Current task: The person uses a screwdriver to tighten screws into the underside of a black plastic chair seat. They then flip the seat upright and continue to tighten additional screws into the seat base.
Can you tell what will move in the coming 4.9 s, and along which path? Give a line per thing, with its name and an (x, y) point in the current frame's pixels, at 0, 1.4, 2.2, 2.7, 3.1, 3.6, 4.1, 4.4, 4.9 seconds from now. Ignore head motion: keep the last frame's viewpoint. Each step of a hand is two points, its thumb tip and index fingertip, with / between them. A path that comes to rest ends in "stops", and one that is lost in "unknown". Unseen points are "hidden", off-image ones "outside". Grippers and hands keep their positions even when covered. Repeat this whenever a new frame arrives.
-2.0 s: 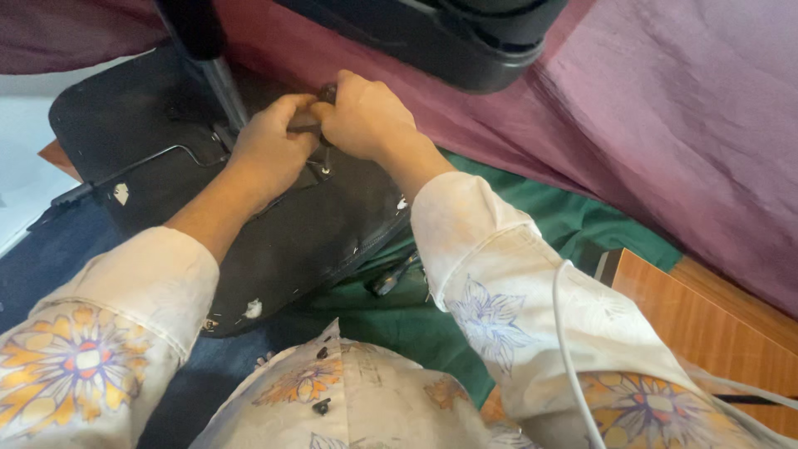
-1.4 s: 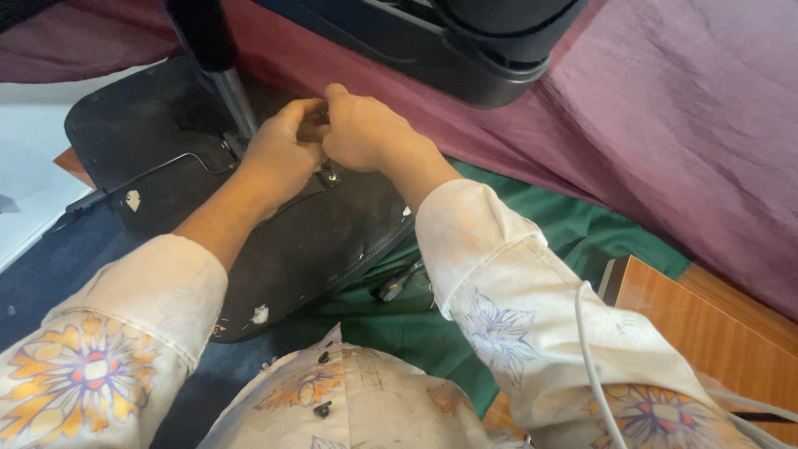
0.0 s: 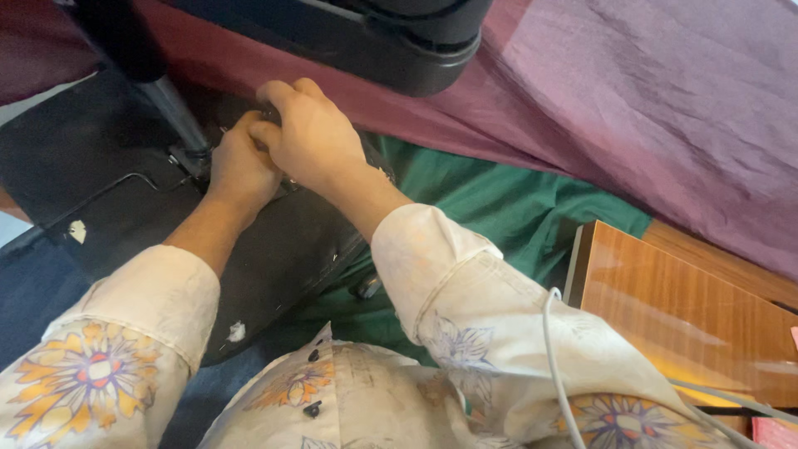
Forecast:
black-handled screwdriver: (269, 135) (268, 133) (267, 144) (271, 153) (269, 156) (270, 138) (268, 147) stops
left hand: (290, 138)/(282, 127) (285, 141)/(275, 126) (291, 152)/(286, 133) (301, 164)/(299, 141) (294, 165)/(296, 153) (277, 150)/(282, 123) (294, 142)/(291, 145) (286, 153)/(281, 151) (293, 155)/(289, 148)
right hand: (264, 132)/(269, 96) (259, 127)/(280, 109) (277, 150)/(270, 119) (277, 161)/(273, 123) (276, 153)/(279, 121) (275, 151)/(254, 130) (259, 128)/(292, 115) (264, 152)/(280, 124) (267, 143)/(287, 125)

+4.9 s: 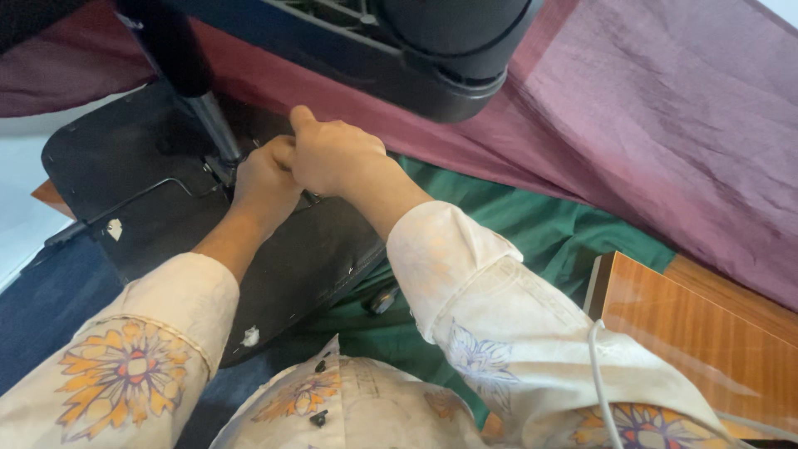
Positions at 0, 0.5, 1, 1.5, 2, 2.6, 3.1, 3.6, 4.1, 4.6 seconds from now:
black-handled screwdriver: (292, 157) (285, 155) (290, 147) (291, 153) (294, 153) (289, 156) (288, 159) (299, 150) (307, 149) (298, 146)
left hand: (313, 164)/(309, 157) (315, 158)/(310, 147) (308, 154)/(310, 148) (316, 155)/(311, 142) (323, 157)/(314, 146) (321, 164)/(315, 154) (321, 175)/(319, 161) (322, 162)/(325, 135) (332, 158)/(331, 133) (321, 154)/(314, 134)
right hand: (290, 152)/(309, 135) (293, 166)/(296, 134) (283, 150)/(298, 125) (301, 161)/(298, 135) (307, 159)/(310, 136) (298, 175)/(299, 143) (300, 177)/(298, 143) (314, 164)/(319, 128) (316, 161)/(333, 119) (302, 152)/(319, 124)

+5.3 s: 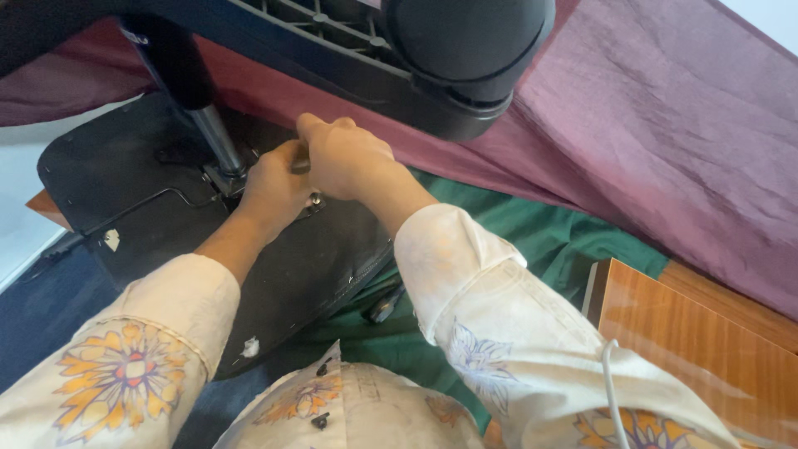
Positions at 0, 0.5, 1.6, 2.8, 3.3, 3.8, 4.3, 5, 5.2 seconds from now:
left hand: (327, 171)/(319, 152) (319, 168)/(312, 146) (315, 185)/(320, 162) (314, 173)/(315, 147) (313, 171)/(312, 146) (316, 173)/(314, 158) (318, 171)/(315, 162) (326, 168)/(316, 158) (314, 165)/(308, 170)
right hand: (315, 171)/(310, 138) (307, 161)/(305, 131) (310, 173)/(316, 138) (299, 163)/(291, 136) (301, 163)/(294, 135) (299, 163)/(300, 131) (298, 162)/(296, 144) (299, 166)/(302, 149) (286, 151)/(316, 144)

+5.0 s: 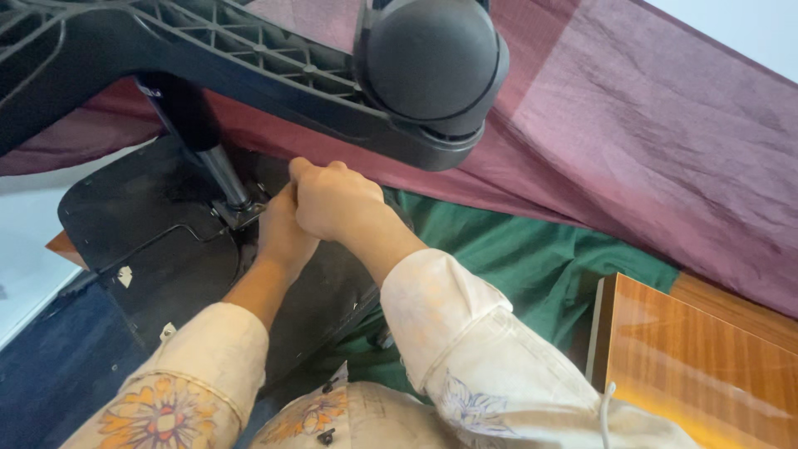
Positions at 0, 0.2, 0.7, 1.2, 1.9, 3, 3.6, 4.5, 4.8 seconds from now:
black-handled screwdriver: (294, 190) (294, 195) (299, 191) (296, 205) (300, 202) (306, 200) (309, 200) (302, 196) (314, 195)
left hand: (328, 197)/(319, 187) (317, 194)/(311, 198) (323, 199)/(319, 196) (316, 200)/(311, 199) (327, 201)/(320, 200) (330, 201)/(318, 196) (332, 204)/(325, 191) (322, 195)/(313, 194) (302, 214)/(299, 186)
right hand: (302, 197)/(305, 180) (289, 184)/(318, 174) (290, 192)/(311, 176) (287, 195)/(311, 176) (297, 192)/(325, 173) (301, 185)/(326, 167) (310, 197)/(323, 173) (297, 189)/(315, 167) (329, 188)/(316, 170)

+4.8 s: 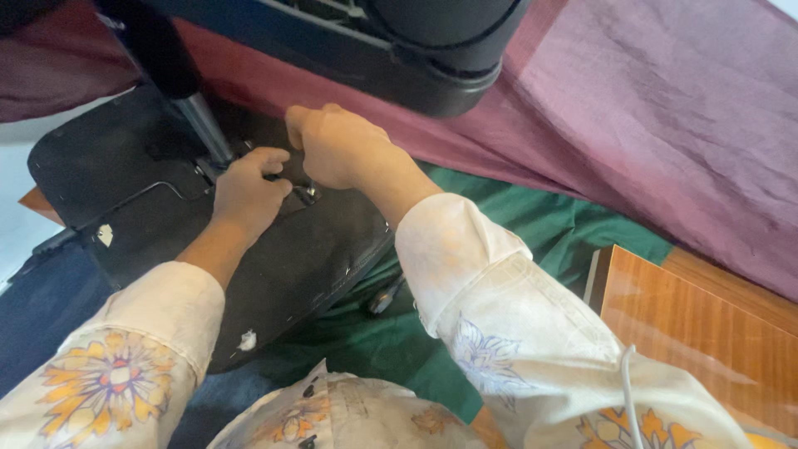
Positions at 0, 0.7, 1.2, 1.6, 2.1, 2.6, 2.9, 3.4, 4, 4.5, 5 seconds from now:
black-handled screwdriver: (299, 165) (292, 145) (285, 144) (287, 144) (287, 140) (290, 143) (283, 148) stops
left hand: (288, 185)/(285, 154) (298, 161)/(293, 143) (303, 162)/(290, 152) (298, 158)/(288, 147) (304, 154)/(290, 141) (309, 156)/(296, 136) (305, 152)/(289, 131) (307, 156)/(295, 132) (306, 157)/(294, 133) (302, 151)/(294, 136) (305, 166)/(300, 139)
right hand: (316, 157)/(302, 138) (285, 156)/(292, 121) (280, 157)/(273, 122) (278, 155)/(278, 126) (272, 141)/(275, 120) (281, 137)/(283, 117) (288, 137)/(273, 112) (290, 138)/(282, 114) (282, 136)/(285, 118) (287, 154)/(274, 129) (303, 155)/(282, 131)

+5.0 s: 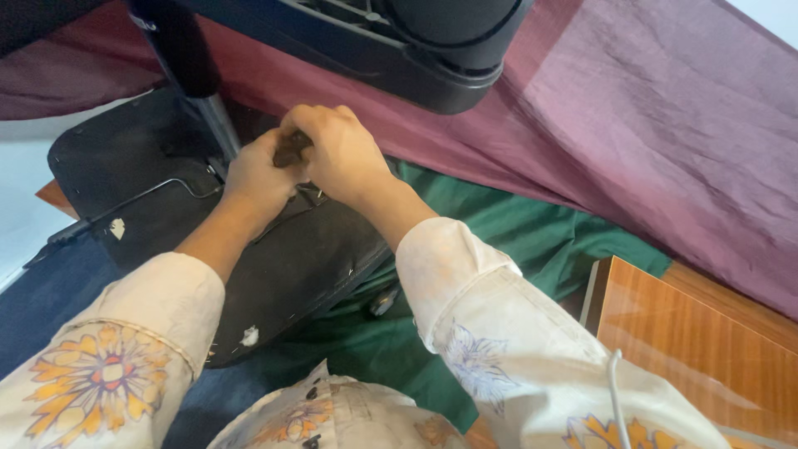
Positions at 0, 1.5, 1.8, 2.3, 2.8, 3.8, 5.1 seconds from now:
black-handled screwdriver: (293, 148) (316, 146) (315, 148) (315, 147) (317, 148) (346, 166) (400, 146)
small silver screw: (320, 195) (320, 195) (318, 193) (316, 189) (316, 190) hidden (331, 251)
left hand: (310, 165)/(306, 138) (310, 183)/(312, 144) (308, 183)/(310, 146) (309, 182)/(309, 143) (311, 182)/(312, 147) (305, 222)/(307, 187) (318, 251)/(320, 234)
right hand: (309, 154)/(289, 130) (323, 130)/(307, 102) (323, 131)/(307, 101) (323, 131)/(306, 103) (325, 134)/(311, 105) (358, 148)/(352, 115) (419, 127)/(426, 100)

